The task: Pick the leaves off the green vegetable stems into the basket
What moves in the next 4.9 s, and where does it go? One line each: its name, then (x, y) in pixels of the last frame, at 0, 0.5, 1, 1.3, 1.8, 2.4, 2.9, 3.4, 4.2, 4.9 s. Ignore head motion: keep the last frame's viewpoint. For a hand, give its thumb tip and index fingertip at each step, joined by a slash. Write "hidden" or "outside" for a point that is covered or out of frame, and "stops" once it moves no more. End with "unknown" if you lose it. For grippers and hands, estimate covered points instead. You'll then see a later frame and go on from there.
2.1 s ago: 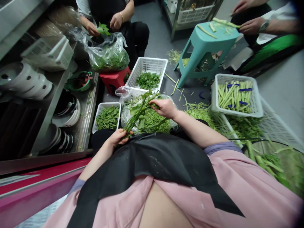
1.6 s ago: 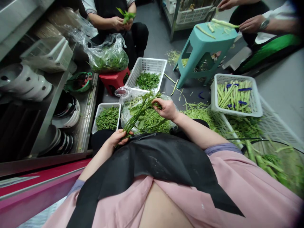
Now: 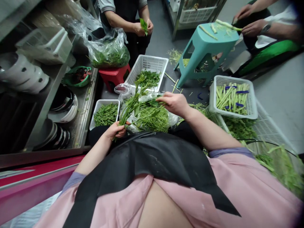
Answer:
bunch of leafy green stems: (131, 106) (131, 100) (137, 104) (142, 103) (137, 104) (144, 95) (145, 97) (150, 97) (149, 96) (145, 105)
left hand: (124, 127)/(130, 125) (129, 117)/(133, 113) (137, 118)/(137, 117) (140, 118)/(141, 117) (135, 114)/(137, 114) (144, 112)/(138, 112) (146, 113)/(140, 113) (150, 113)/(147, 112) (148, 106)/(148, 107) (146, 112)/(145, 114)
right hand: (160, 101)/(158, 100) (161, 114)/(160, 115) (180, 92)/(174, 96) (155, 114)/(153, 115) (158, 112)/(155, 112) (166, 99)/(166, 101) (151, 119)/(152, 120) (156, 114)/(158, 116) (165, 110)/(164, 110) (153, 108)/(159, 109)

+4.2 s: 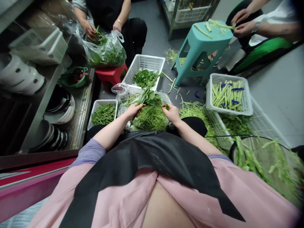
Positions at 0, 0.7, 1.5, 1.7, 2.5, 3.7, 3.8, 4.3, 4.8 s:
bunch of leafy green stems: (146, 95) (141, 104) (140, 101) (141, 99) (141, 103) (139, 103) (139, 103) (143, 102) (147, 102)
handful of green leaves: hidden (156, 109) (193, 90) (182, 95) (174, 100) (169, 124) (167, 124) (159, 123) (160, 120)
left hand: (145, 105)/(145, 107) (142, 111)/(141, 113) (139, 115)/(137, 114) (139, 116)/(136, 115) (139, 118)/(137, 117) (137, 115)/(134, 114) (136, 114)/(134, 114) (141, 116)/(137, 115) (142, 116)/(139, 117)
right hand: (162, 109)/(161, 109) (149, 107)/(155, 108) (186, 90)/(183, 88) (176, 101)/(176, 99) (169, 102)/(169, 102) (159, 116)/(162, 118) (161, 112)/(164, 114) (149, 122)/(151, 121) (157, 113)/(160, 115)

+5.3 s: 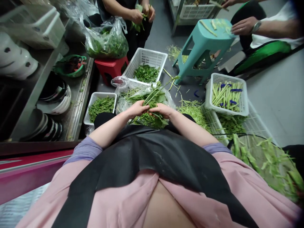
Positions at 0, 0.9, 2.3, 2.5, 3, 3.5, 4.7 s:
bunch of leafy green stems: (152, 97) (155, 92) (145, 97) (146, 97) (146, 99) (149, 99) (154, 99)
handful of green leaves: (159, 117) (163, 116) (185, 109) (200, 100) (172, 115) (175, 113) (170, 117)
left hand: (152, 108)/(148, 109) (148, 107)/(148, 107) (139, 108)/(139, 110) (140, 110)/(139, 110) (142, 110)/(140, 109) (144, 109)/(142, 109) (150, 114)/(150, 113)
right hand: (147, 112)/(148, 111) (164, 102)/(167, 106) (190, 96)/(191, 101) (197, 89)/(197, 91) (166, 115)/(165, 115) (171, 105)/(171, 106) (160, 104)/(164, 105)

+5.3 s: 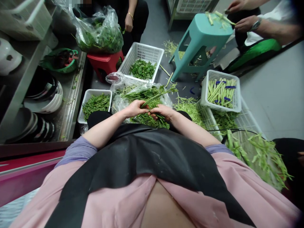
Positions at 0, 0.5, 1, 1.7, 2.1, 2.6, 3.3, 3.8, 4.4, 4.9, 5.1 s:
bunch of leafy green stems: (152, 99) (151, 97) (153, 94) (149, 99) (146, 98) (148, 99) (150, 99) (151, 98) (154, 99) (151, 100) (146, 102)
handful of green leaves: (161, 118) (168, 110) (185, 101) (175, 103) (194, 95) (167, 104) (168, 103) (162, 110) (175, 102) (171, 106) (178, 108)
left hand: (149, 112)/(147, 110) (148, 108)/(148, 108) (148, 103)/(148, 109) (145, 108)/(141, 109) (144, 105)/(136, 105) (145, 106)/(140, 106) (147, 106)/(142, 105) (145, 105)/(142, 106) (142, 101)/(143, 99) (142, 103)/(143, 102) (140, 103)/(141, 103)
right hand: (150, 112)/(150, 113) (168, 96)/(169, 99) (179, 98)/(177, 97) (170, 104)/(169, 103) (184, 92)/(181, 92) (164, 107)/(162, 105) (163, 104)/(162, 102) (165, 100)/(165, 103) (172, 100)/(171, 96) (167, 102)/(167, 102) (184, 95)/(185, 99)

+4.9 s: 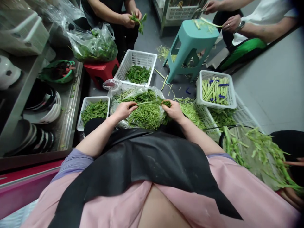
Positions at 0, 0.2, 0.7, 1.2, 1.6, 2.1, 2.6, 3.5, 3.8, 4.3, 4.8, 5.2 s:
bunch of leafy green stems: (146, 103) (141, 106) (148, 111) (144, 111) (147, 113) (147, 112) (147, 112) (148, 112) (146, 108) hidden hidden hidden
handful of green leaves: (166, 108) (173, 110) (162, 118) (167, 111) (162, 121) (165, 118) (159, 117) (160, 118) (153, 114) (155, 99) (102, 90) (78, 119)
left hand: (137, 107)/(138, 106) (136, 108)/(137, 107) (143, 109)/(144, 108) (139, 111)/(138, 111) (144, 111)/(143, 110) (143, 111)/(143, 115) (144, 113)/(144, 117) (146, 113)/(145, 116) (145, 108)/(143, 111) (149, 108)/(147, 100) (107, 99)/(106, 96) (84, 119)/(83, 122)
right hand: (162, 105)/(162, 104) (178, 97)/(179, 100) (152, 116)/(152, 114) (167, 99)/(169, 103) (151, 119)/(152, 116) (159, 106)/(160, 109) (157, 105)/(158, 107) (149, 115)/(151, 115) (144, 109)/(148, 112) (152, 91)/(154, 90) (104, 94)/(104, 89) (130, 110)/(132, 111)

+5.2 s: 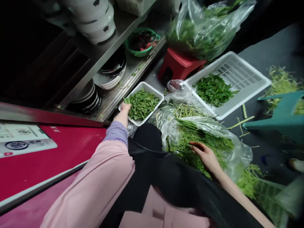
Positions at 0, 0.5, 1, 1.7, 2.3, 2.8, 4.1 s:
clear plastic bag of greens: (202, 142) (202, 142) (202, 142) (202, 142) (202, 142) (196, 145) (208, 149)
bunch of leafy green stems: (202, 133) (202, 133) (202, 133) (202, 133) (197, 140) (199, 138) (198, 134)
right hand: (191, 147)/(189, 144) (192, 150)/(190, 143) (192, 161)/(192, 151) (192, 166)/(191, 154) (193, 162)/(189, 150) (224, 145)/(216, 136) (194, 149)/(187, 138)

